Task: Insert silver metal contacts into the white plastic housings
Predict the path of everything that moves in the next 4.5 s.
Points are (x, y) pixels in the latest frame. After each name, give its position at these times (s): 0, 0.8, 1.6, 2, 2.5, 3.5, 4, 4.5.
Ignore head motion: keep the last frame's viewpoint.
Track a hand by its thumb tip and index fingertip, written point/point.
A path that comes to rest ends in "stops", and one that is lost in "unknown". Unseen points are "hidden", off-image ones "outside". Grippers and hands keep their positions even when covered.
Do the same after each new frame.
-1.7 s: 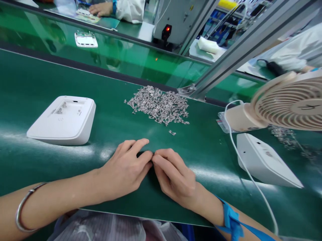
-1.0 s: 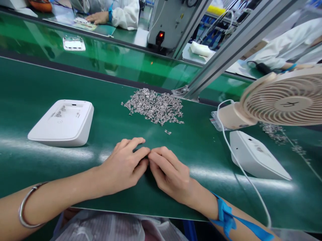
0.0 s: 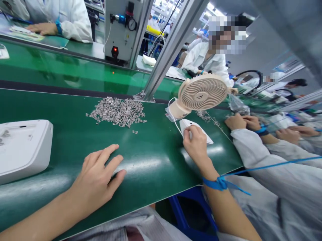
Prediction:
white plastic housing: (195, 131) (195, 133) (164, 154) (156, 152) (139, 152) (100, 151) (98, 153) (98, 153)
right hand: (186, 130)/(181, 131) (189, 130)/(186, 129) (153, 131)/(150, 134) (162, 137)/(161, 140) (148, 149)/(146, 154) (122, 141)/(120, 147) (127, 147)/(118, 148) (126, 147)/(120, 149)

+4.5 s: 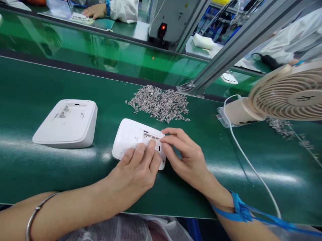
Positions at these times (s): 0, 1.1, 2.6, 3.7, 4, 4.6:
white plastic housing: (139, 144) (43, 103) stops
white plastic housing: hidden hidden (305, 168) (255, 150) (255, 158) (218, 165)
small silver metal contact: (178, 126) (178, 126) (173, 137) hidden hidden (227, 149)
left hand: (150, 164)/(155, 150) (137, 133)/(137, 117) (136, 139)/(137, 121) stops
right hand: (166, 143)/(158, 144) (187, 120)/(190, 113) (177, 138)/(174, 142) (245, 147)/(242, 147) (246, 149)/(250, 152) (235, 148)/(241, 150)

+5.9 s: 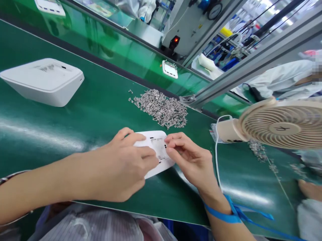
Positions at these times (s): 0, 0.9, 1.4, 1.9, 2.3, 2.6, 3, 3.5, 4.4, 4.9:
white plastic housing: (151, 153) (131, 147) (131, 145) (132, 145) (131, 145) (130, 144) (128, 143) (130, 143) (127, 144) (127, 144)
small silver metal contact: (166, 145) (152, 144) (152, 142) (153, 143) hidden hidden hidden hidden hidden hidden
left hand: (146, 173)/(154, 168) (147, 176)/(155, 160) (146, 172)/(154, 154) (147, 173)/(154, 155) (148, 173)/(157, 153) (148, 172)/(154, 154) stops
right hand: (168, 148)/(168, 151) (156, 144)/(154, 148) (157, 142)/(153, 145) (158, 143)/(154, 144) (158, 144)/(154, 143) (157, 145)/(153, 144) (155, 150)/(150, 145) (153, 145)/(149, 148) (154, 144)/(151, 147) (155, 147)/(150, 145)

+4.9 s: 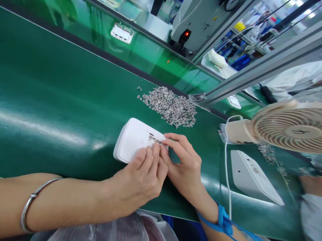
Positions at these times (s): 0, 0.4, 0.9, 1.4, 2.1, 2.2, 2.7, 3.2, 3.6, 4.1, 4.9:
white plastic housing: (139, 143) (139, 142) (136, 143) (135, 144) stops
left hand: (158, 171)/(163, 152) (158, 171)/(164, 152) (158, 171)/(161, 153) (157, 172)/(160, 153) (156, 174)/(159, 152) (156, 175)/(159, 153) (155, 178)/(159, 154) (155, 172)/(158, 153) stops
right hand: (164, 146)/(160, 144) (162, 144)/(159, 147) (159, 145)/(157, 151) (159, 147)/(154, 148) (158, 146)/(152, 148) (158, 145)/(153, 148) (156, 143)/(151, 147) (163, 145)/(158, 145) (165, 150)/(158, 146) (161, 151)/(153, 145) (161, 153)/(152, 146)

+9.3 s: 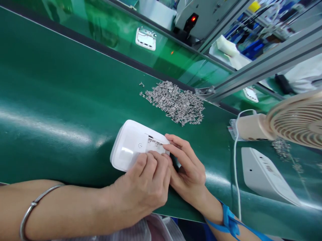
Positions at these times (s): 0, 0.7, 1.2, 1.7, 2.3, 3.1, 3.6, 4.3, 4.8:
white plastic housing: (138, 147) (138, 147) (34, 106) (34, 106) (34, 106) (34, 106) (34, 106) hidden hidden
white plastic housing: (266, 176) (266, 176) (266, 176) (276, 186) (169, 150) (163, 156) (161, 147) (161, 141) (147, 146)
left hand: (161, 172)/(164, 156) (160, 171)/(161, 155) (137, 128)/(131, 111) (152, 155)/(155, 135) (164, 175)/(155, 153) (178, 194)/(171, 174) (168, 190)/(173, 164) (151, 172)/(166, 155) (166, 173)/(162, 158)
right hand: (166, 155)/(161, 149) (165, 157)/(159, 147) (237, 154)/(289, 148) (245, 184)/(269, 174) (203, 119)/(200, 117) (213, 118)/(210, 121) (192, 120)/(188, 113) (220, 119)/(221, 118) (214, 131)/(212, 131)

